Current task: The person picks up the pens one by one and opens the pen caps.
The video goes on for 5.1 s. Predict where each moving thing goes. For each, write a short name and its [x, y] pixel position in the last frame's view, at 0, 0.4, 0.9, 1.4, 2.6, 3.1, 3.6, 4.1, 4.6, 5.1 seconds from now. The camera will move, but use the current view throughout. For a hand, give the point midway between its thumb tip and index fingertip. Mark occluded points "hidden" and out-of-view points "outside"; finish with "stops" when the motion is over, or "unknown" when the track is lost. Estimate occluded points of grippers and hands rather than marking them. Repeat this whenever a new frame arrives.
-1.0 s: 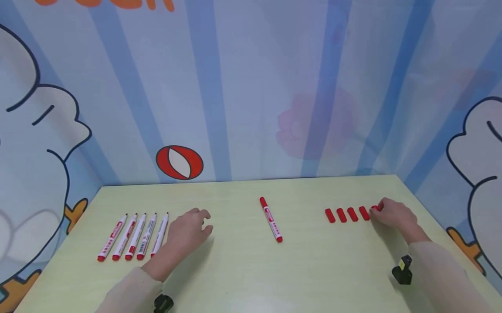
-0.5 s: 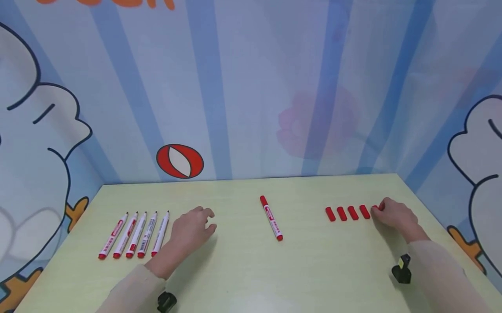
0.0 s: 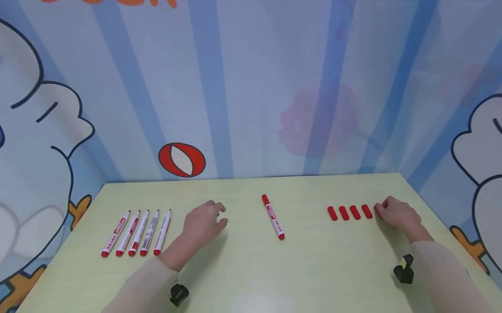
white marker pen with red label: [275, 220] [275, 220] [275, 220] [275, 220] [274, 216] [270, 213] [266, 212] [265, 211] [266, 213] [264, 217]
red pen cap: [265, 199] [265, 199] [265, 199] [265, 199] [265, 198] [270, 198] [273, 198] [278, 201] [281, 205] [282, 210]
left hand: [227, 213] [239, 213] [252, 212] [256, 211] [273, 212] [268, 214] [259, 215] [257, 213] [258, 213] [255, 216]
right hand: [370, 205] [362, 194] [343, 190] [325, 191] [302, 197] [302, 199] [299, 201] [297, 203] [293, 203] [287, 206]

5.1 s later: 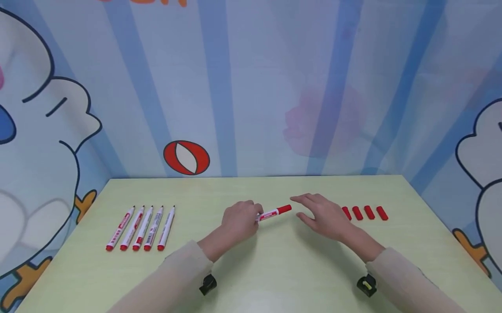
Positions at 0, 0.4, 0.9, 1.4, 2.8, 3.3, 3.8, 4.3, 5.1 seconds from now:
white marker pen with red label: [267, 216] [255, 221] [250, 225] [250, 231] [255, 227] [234, 220] [221, 215] [196, 208] [188, 215]
red pen cap: [285, 209] [275, 215] [273, 221] [274, 228] [278, 225] [304, 214] stops
left hand: [258, 214] [247, 220] [243, 224] [244, 229] [244, 223] [228, 217] [216, 215] [194, 210] [189, 222]
right hand: [290, 205] [285, 209] [271, 218] [267, 226] [276, 222] [294, 213] stops

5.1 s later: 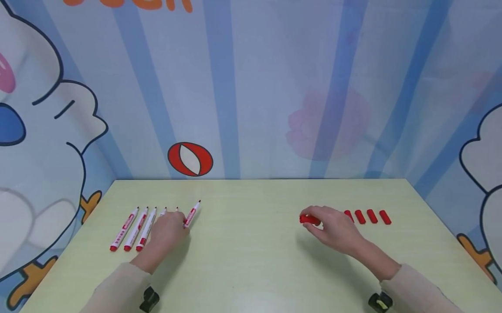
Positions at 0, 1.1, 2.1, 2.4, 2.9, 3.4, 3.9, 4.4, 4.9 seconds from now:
white marker pen with red label: [191, 217] [187, 215] [186, 220] [178, 247] stops
red pen cap: [309, 219] [308, 222] [310, 222] [317, 217] [332, 210] [359, 198] [381, 198] [397, 208] [397, 212]
left hand: [192, 223] [190, 219] [192, 216] [194, 214] [200, 212] [205, 208] [210, 207] stops
right hand: [298, 218] [297, 221] [299, 220] [306, 215] [324, 208] [349, 197] [370, 198] [386, 208] [387, 213]

